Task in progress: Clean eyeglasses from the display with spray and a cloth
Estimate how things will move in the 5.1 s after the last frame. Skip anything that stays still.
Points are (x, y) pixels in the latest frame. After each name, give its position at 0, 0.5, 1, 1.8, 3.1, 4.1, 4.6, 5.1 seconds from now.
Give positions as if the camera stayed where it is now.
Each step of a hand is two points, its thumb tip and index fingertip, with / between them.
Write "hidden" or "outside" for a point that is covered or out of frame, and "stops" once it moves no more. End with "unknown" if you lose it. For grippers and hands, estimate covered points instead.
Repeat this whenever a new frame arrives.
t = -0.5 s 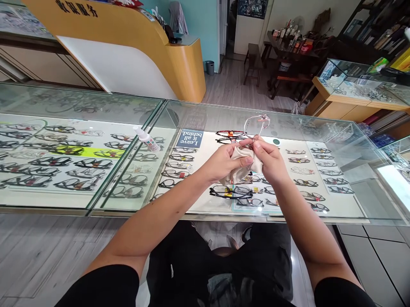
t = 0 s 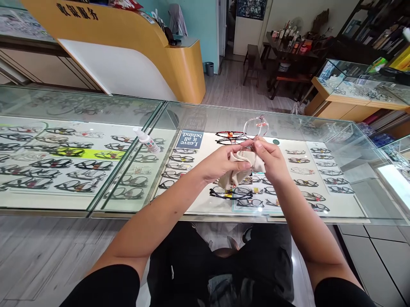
clear thin-framed eyeglasses: (254, 138) (254, 138) (250, 140) (253, 140) (253, 140) (272, 136) (266, 136) (257, 148)
cream cleaning cloth: (238, 168) (241, 167) (240, 169) (238, 168) (235, 168) (222, 150) (168, 124) (175, 137)
left hand: (254, 166)/(255, 142) (252, 151)/(255, 145) (255, 160)/(253, 151) (254, 163)/(252, 149) (253, 168)/(250, 147) (224, 123)/(217, 121) (153, 98)/(150, 100) (221, 134)/(210, 107)
right hand: (255, 142)/(241, 146) (253, 143)/(239, 147) (250, 146)/(236, 150) (252, 145)/(240, 147) (252, 145)/(253, 163) (279, 129)/(264, 132) (278, 130)/(258, 142) (287, 130)/(250, 158)

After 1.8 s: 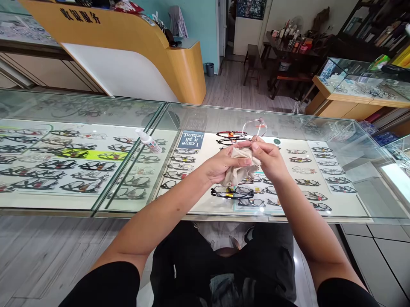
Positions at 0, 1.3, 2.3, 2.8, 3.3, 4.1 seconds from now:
clear thin-framed eyeglasses: (253, 140) (254, 139) (273, 135) (266, 136) (258, 148) (254, 155)
cream cleaning cloth: (238, 167) (235, 167) (223, 150) (169, 124) (176, 137) (176, 137)
left hand: (255, 162)/(253, 148) (254, 167)/(251, 146) (224, 123)/(218, 121) (155, 100)/(152, 101) (222, 134)/(211, 107) (245, 165)/(246, 141)
right hand: (252, 145)/(241, 147) (252, 144)/(254, 162) (279, 128)/(264, 132) (278, 130)/(258, 142) (287, 129)/(251, 157) (286, 131)/(254, 168)

